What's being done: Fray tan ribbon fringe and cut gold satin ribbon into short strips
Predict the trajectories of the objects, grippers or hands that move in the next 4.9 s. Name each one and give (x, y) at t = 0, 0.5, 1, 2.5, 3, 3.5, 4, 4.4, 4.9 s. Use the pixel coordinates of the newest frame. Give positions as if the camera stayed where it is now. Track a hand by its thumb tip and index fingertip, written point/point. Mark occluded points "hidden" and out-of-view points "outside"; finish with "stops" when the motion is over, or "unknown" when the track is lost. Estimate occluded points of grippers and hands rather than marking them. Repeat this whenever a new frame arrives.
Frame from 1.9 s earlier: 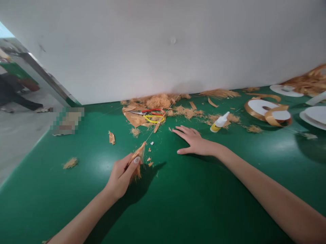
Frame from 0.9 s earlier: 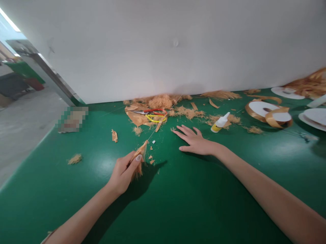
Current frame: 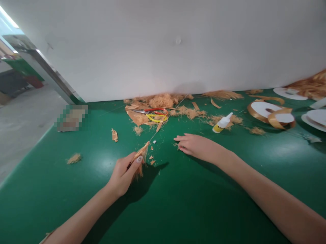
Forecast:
right hand: (181, 149)/(181, 153) (181, 146)/(182, 152) (183, 142)/(185, 148) unknown

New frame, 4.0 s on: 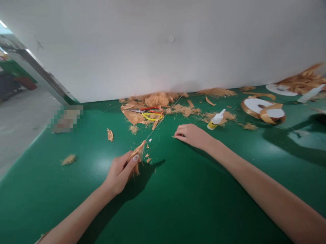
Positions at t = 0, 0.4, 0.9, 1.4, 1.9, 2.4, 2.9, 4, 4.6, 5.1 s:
frayed tan ribbon plume on wire stem: (137, 153) (138, 153) (138, 153) (138, 154) (138, 154) (138, 154) (138, 154) (136, 148) (144, 128) (102, 115)
left hand: (137, 156)/(138, 164) (137, 156)/(139, 164) (137, 156)/(139, 164) (137, 156)/(139, 164) (137, 156)/(139, 164) (137, 156)/(138, 165) (138, 157)/(139, 165) (136, 150)/(137, 159) (149, 125)/(145, 132) (108, 106)/(111, 114)
right hand: (175, 138)/(175, 141) (166, 150)/(167, 153) (166, 150)/(166, 154) (157, 159)/(157, 162) (153, 149)/(156, 153) (172, 172)/(174, 175) (170, 167)/(171, 169) (183, 142)/(194, 146) (194, 135)/(197, 139) (192, 132)/(190, 133)

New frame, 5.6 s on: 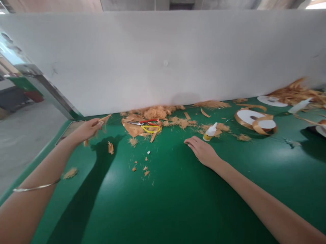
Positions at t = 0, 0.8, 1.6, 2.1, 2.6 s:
frayed tan ribbon plume on wire stem: (99, 125) (98, 133) stops
length of gold satin ribbon: (259, 125) (259, 125) (259, 125) (260, 115) (262, 104)
left hand: (105, 123)/(103, 123) (137, 133)/(137, 138) (147, 143)/(138, 155) (150, 146)/(139, 162) (153, 152)/(143, 165)
right hand: (189, 144)/(184, 145) (187, 145)/(188, 149) (206, 146)/(214, 156) unknown

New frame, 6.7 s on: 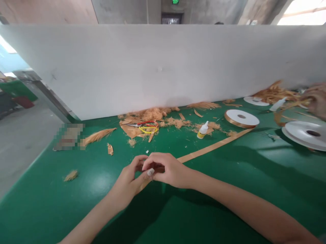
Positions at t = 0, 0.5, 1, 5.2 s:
length of gold satin ribbon: (188, 157) (156, 167) (161, 169) (152, 158)
left hand: (151, 168)/(151, 160) (127, 172)/(129, 170) (149, 161)/(148, 157) (79, 172)/(85, 185)
right hand: (148, 176)/(144, 172) (168, 156)/(168, 157) (174, 154)/(173, 154) (235, 132)/(229, 128)

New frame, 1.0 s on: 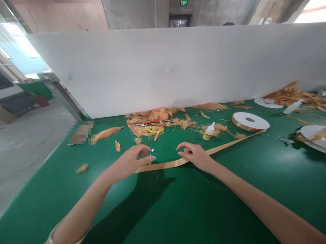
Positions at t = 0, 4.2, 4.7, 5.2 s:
length of gold satin ribbon: (166, 165) (158, 155) (151, 153) (149, 162)
left hand: (155, 156)/(153, 153) (91, 164)/(95, 176) unknown
right hand: (179, 152)/(178, 152) (243, 133)/(237, 129) (203, 145)/(199, 139) (195, 147)/(194, 148)

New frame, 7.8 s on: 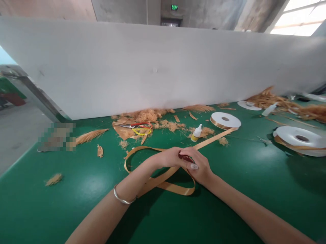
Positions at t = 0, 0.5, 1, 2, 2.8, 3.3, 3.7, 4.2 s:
white spool of gold ribbon: (225, 121) (225, 121) (225, 118) (225, 114) stops
length of gold satin ribbon: (166, 176) (160, 178) (170, 167) (168, 156) (171, 152) (171, 150) (178, 160) (178, 156)
left hand: (196, 167)/(194, 165) (188, 156)/(189, 165) (200, 186)/(202, 203) (161, 159)/(160, 170) (179, 160)/(179, 166) (170, 162)/(177, 168) (168, 163)/(173, 169) (165, 160)/(171, 160)
right hand: (184, 158)/(179, 156) (207, 145)/(201, 147) unknown

